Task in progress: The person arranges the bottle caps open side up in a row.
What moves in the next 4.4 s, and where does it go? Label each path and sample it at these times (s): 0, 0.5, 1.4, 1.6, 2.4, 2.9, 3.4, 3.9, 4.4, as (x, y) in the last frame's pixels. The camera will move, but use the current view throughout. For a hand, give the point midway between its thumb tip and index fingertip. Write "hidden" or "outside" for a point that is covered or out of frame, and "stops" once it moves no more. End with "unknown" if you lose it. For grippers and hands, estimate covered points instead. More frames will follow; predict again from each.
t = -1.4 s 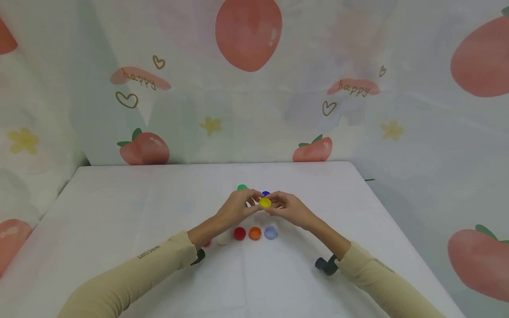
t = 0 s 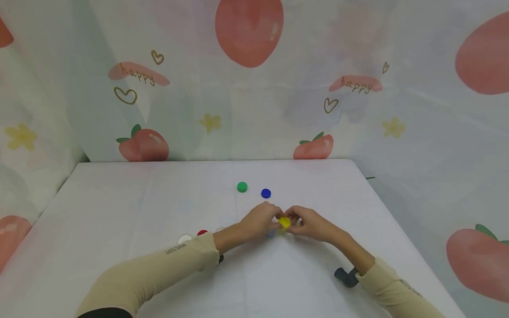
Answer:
left hand: (292, 222) (292, 224) (289, 219) (284, 213) (270, 200) (271, 197) (271, 194) stops
right hand: (295, 224) (295, 227) (294, 228) (293, 221) (282, 196) (278, 194) stops

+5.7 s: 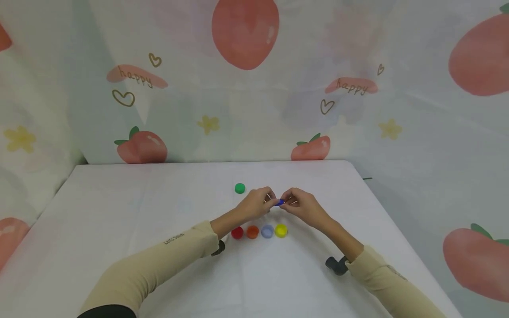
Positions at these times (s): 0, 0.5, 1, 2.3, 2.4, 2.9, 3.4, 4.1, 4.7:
dark blue bottle cap: (280, 202) (287, 207) (294, 215) (297, 228) (296, 228) (295, 228) stops
left hand: (286, 202) (294, 208) (301, 216) (305, 226) (305, 226) (303, 226) (300, 218) (264, 193) (246, 185)
right hand: (290, 204) (296, 207) (303, 216) (307, 229) (307, 230) (305, 229) (304, 226) (287, 200) (262, 190)

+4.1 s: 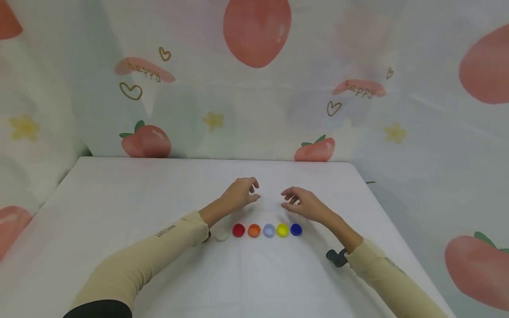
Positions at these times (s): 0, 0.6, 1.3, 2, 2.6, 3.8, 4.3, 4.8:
green bottle cap: (243, 187) (243, 187) (243, 186) (243, 184) (243, 183) (253, 189) (261, 193) (271, 200)
left hand: (268, 193) (250, 184) (248, 185) (248, 185) (249, 181) (261, 192) (270, 196) (278, 201)
right hand: (291, 201) (266, 190) (256, 187) (253, 186) (252, 185) (262, 183) (273, 192) (281, 202)

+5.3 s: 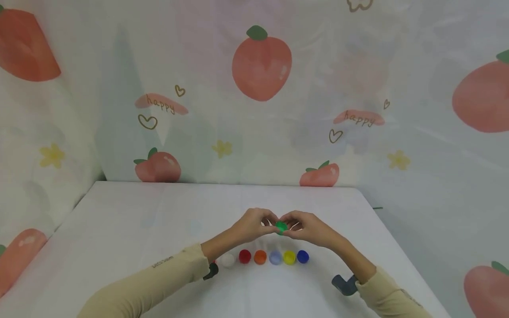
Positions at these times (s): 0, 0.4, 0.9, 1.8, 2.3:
green bottle cap: (281, 227) (291, 230) (304, 239) (316, 249) (317, 253)
left hand: (288, 227) (299, 232) (311, 240) (324, 250) (323, 255)
right hand: (290, 228) (300, 232) (314, 240) (326, 250) (327, 253)

